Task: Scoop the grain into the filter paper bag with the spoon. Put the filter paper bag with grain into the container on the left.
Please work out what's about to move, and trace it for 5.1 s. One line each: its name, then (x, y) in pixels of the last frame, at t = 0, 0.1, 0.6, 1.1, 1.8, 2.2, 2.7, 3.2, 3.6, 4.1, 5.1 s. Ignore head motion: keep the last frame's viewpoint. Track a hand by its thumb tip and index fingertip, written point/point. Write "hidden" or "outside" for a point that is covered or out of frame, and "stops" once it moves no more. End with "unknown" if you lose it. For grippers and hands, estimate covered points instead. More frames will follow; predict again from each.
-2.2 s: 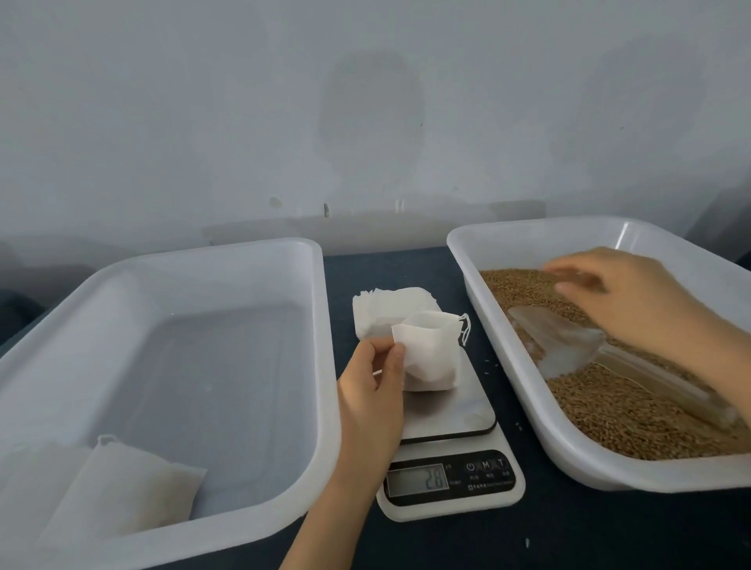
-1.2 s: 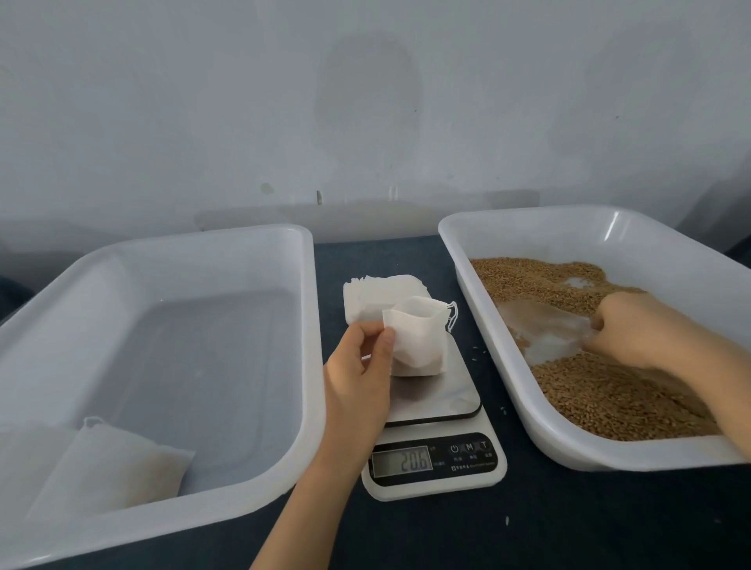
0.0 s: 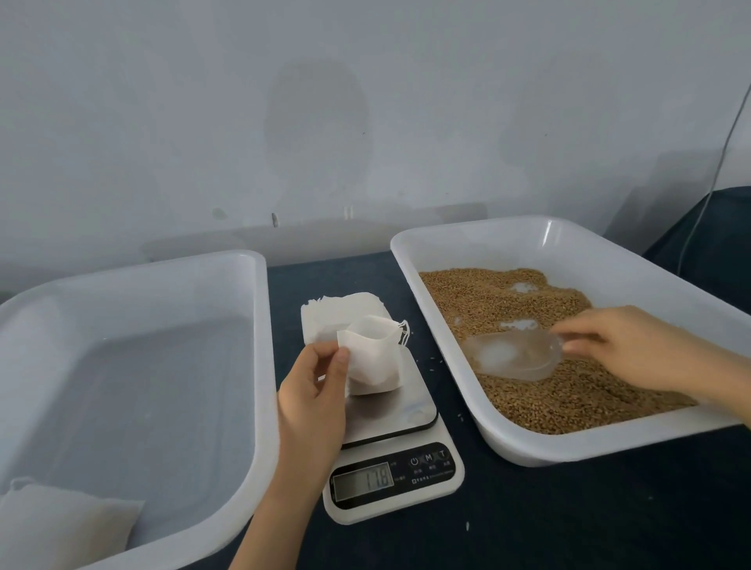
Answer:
clear plastic scoop: (542, 350) (548, 346) (533, 277) (449, 272) (475, 239) (505, 333) (532, 337) stops
left hand: (341, 349)/(351, 351) (341, 350)/(351, 351) (344, 351)/(357, 350) (354, 350)/(361, 348) (348, 345)/(355, 347) (345, 343)/(352, 345) (379, 371)/(362, 343) (351, 353)/(357, 374) (327, 348)/(338, 391) (321, 347)/(337, 375) (330, 349)/(349, 368)
right hand: (556, 348)/(533, 340) (563, 347)/(541, 339) (571, 265)/(536, 259) (468, 243)/(445, 242) (513, 236)/(511, 232) (526, 333)/(531, 339) (374, 350)/(387, 347) (385, 350)/(383, 339) (383, 345)/(378, 337) (383, 345)/(377, 338) (382, 349)/(372, 331)

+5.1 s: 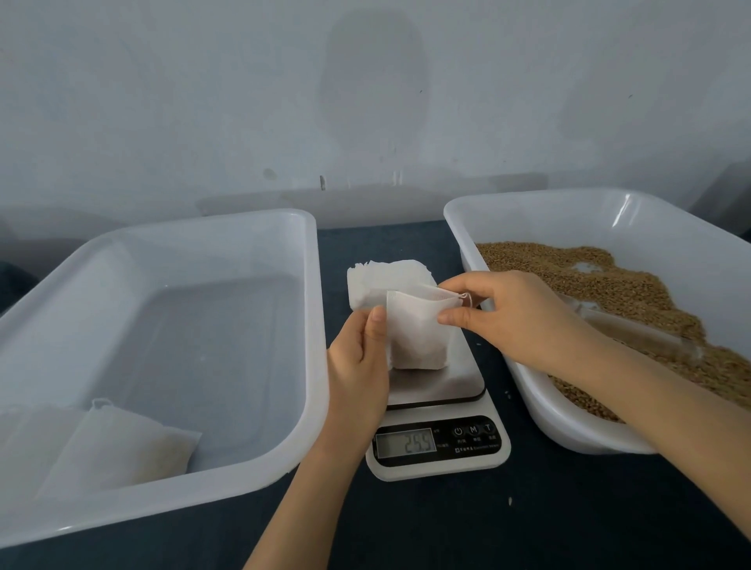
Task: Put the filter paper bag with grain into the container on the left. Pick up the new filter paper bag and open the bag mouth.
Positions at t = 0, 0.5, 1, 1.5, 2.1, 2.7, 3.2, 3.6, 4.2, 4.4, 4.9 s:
white drawstring filter bag: (419, 329) (421, 334) (437, 319) (397, 377) (132, 392) (143, 442) stops
white drawstring filter bag: hidden hidden hidden hidden hidden hidden hidden hidden (401, 248) (390, 247) (443, 292)
left hand: (381, 309)/(398, 331) (405, 325)/(398, 326) (415, 316)/(432, 302) (360, 348)/(367, 342) (106, 358)/(121, 350) (117, 430)/(126, 377) (298, 303)/(310, 270) (396, 299)/(393, 248) (385, 261)/(393, 277) (381, 274)/(394, 289) (422, 300)/(441, 282)
right hand: (434, 315)/(425, 296) (428, 328)/(450, 327) (445, 275)/(439, 285) (411, 333)/(407, 345) (437, 286)/(419, 294) (428, 310)/(414, 320) (448, 274)/(434, 283) (477, 252)/(461, 257) (473, 250)/(456, 256) (475, 251)/(457, 252) (455, 249)/(439, 253)

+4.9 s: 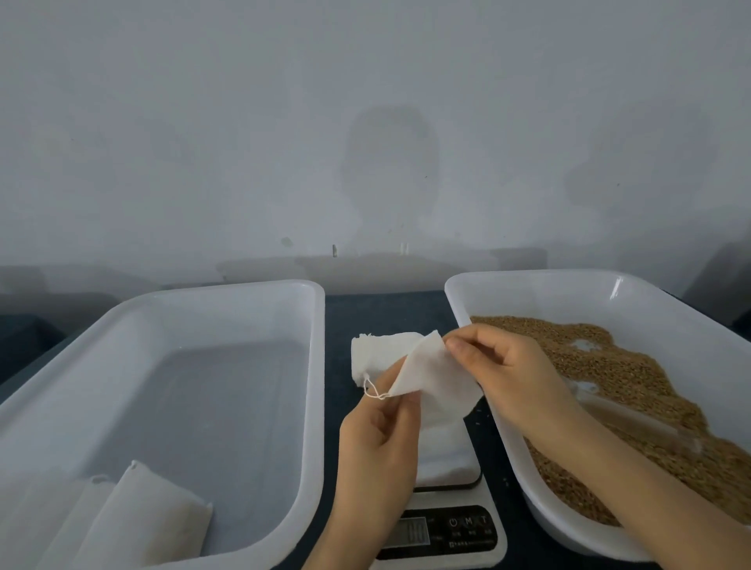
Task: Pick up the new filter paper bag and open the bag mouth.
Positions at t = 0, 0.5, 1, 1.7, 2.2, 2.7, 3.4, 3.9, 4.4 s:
white drawstring filter bag: (437, 378) (447, 396) (455, 389) (394, 380) (405, 378) (384, 370) (414, 376) (419, 388) (424, 412)
left hand: (417, 385)/(434, 369) (394, 371)/(396, 343) (425, 397)/(436, 396) (428, 396)/(440, 391) (409, 391)/(423, 402) (419, 393)/(428, 403) (375, 376)/(388, 398) (457, 414)/(390, 340) (461, 435)/(426, 377)
right hand: (448, 338)/(434, 340) (453, 348)/(446, 366) (442, 356)/(443, 338) (419, 385)/(410, 381) (431, 378)/(430, 383) (422, 384)/(422, 400) (436, 364)/(434, 370) (436, 385)/(427, 376) (433, 388)/(419, 388)

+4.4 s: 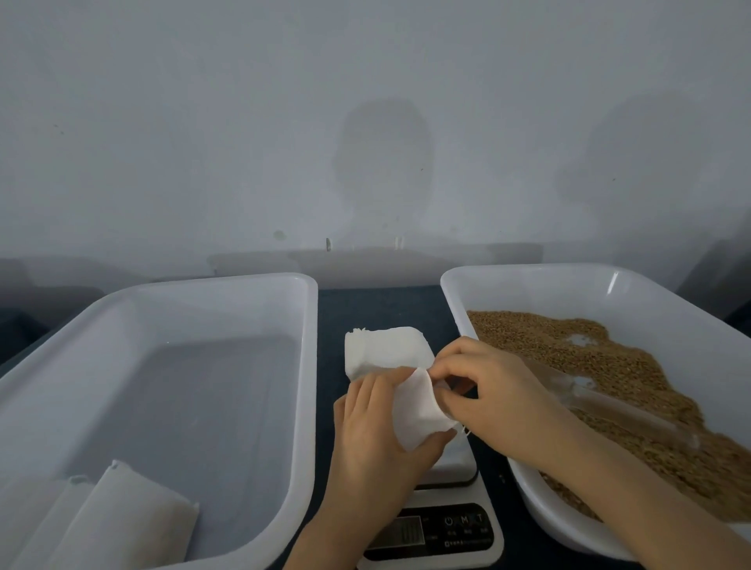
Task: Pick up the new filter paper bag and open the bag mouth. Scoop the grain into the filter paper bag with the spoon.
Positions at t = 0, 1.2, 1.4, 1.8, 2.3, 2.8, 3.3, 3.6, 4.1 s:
clear plastic scoop: (584, 396) (589, 342) (590, 345) (535, 377) (551, 353) (579, 342) (528, 349) (513, 354) (508, 350)
white drawstring filter bag: (419, 409) (410, 399) (410, 400) (409, 400) (409, 397) (409, 397) (414, 401) (418, 406) (418, 407)
left hand: (457, 432)/(421, 372) (444, 419)/(405, 373) (446, 420)/(405, 373) (444, 420)/(404, 373) (446, 417)/(403, 360) (443, 412)/(399, 349) (444, 417)/(395, 339) (452, 423)/(406, 342) (455, 424)/(419, 355)
right hand: (428, 384)/(414, 384) (588, 351)/(613, 356) (581, 357)/(607, 356) (524, 378)/(544, 390) (533, 373)/(554, 377) (599, 361)/(591, 340) (566, 365)/(538, 337) (549, 361)/(523, 338) (519, 346)/(498, 319)

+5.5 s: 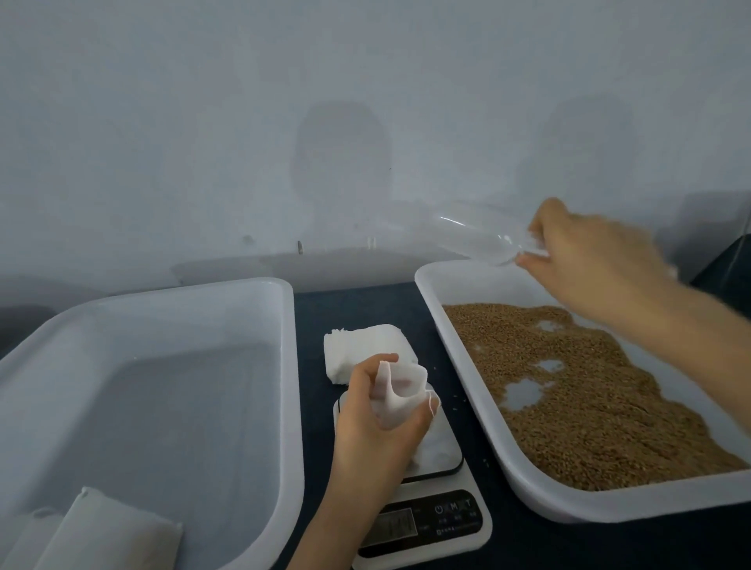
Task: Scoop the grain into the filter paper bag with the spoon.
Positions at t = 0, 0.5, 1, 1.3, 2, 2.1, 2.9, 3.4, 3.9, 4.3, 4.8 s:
clear plastic scoop: (502, 240) (540, 319) (508, 326) (514, 321) (497, 282) (489, 285) (477, 309) (466, 312) (453, 310) stops
white drawstring filter bag: (399, 395) (401, 396) (400, 397) (400, 397) (402, 397) (402, 397) (403, 398) (403, 406) stops
left hand: (438, 400)/(401, 359) (435, 406)/(401, 362) (434, 407)/(400, 364) (434, 405)/(400, 363) (433, 402)/(398, 360) (432, 403)/(399, 361) (426, 393)/(397, 361) (421, 389)/(394, 355) (425, 390)/(393, 354) (422, 385)/(391, 352) (421, 383)/(391, 350)
right hand: (513, 256)/(536, 236) (561, 334)/(562, 318) (518, 337)/(520, 341) (515, 329)/(522, 347) (501, 301)/(507, 289) (505, 298)/(505, 280) (512, 296)/(485, 282) (512, 286)/(470, 283) (503, 282)/(454, 275) (497, 278)/(450, 272) (491, 289)/(460, 282)

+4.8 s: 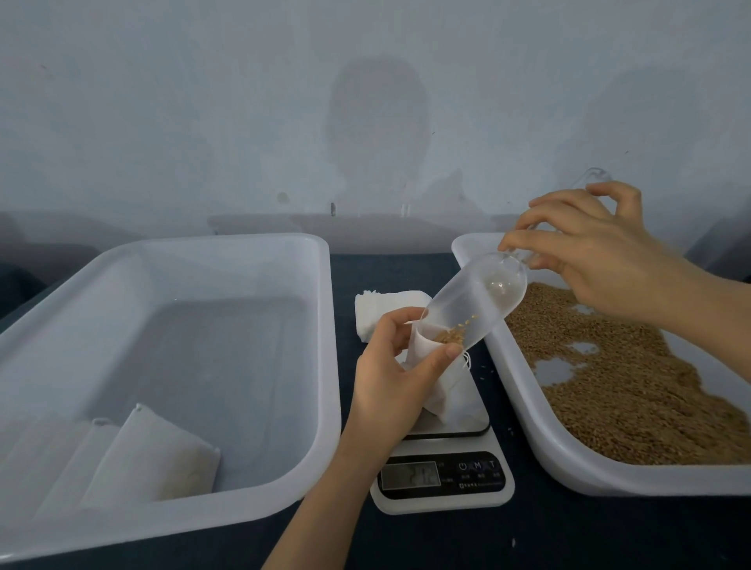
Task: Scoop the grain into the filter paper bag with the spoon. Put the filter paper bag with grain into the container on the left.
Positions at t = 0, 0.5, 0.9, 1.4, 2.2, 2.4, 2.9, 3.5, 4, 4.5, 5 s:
clear plastic scoop: (500, 277) (515, 295) (568, 301) (581, 355) (606, 364) stops
white drawstring filter bag: (437, 369) (438, 372) (439, 366) (428, 355) (448, 346) (435, 347) (425, 359) (430, 363) stops
left hand: (458, 345)/(429, 310) (420, 338)/(429, 323) (407, 321)/(408, 332) (388, 318)/(390, 326) (429, 333)/(412, 308) (428, 342)/(431, 337) (411, 340)/(416, 336) stops
right hand: (540, 259)/(507, 249) (546, 283)/(518, 274) (594, 306)/(578, 288) (593, 357)/(595, 348) (455, 321)/(452, 318) (450, 318)/(451, 322) (445, 332)/(447, 339) (449, 332)/(443, 329) stops

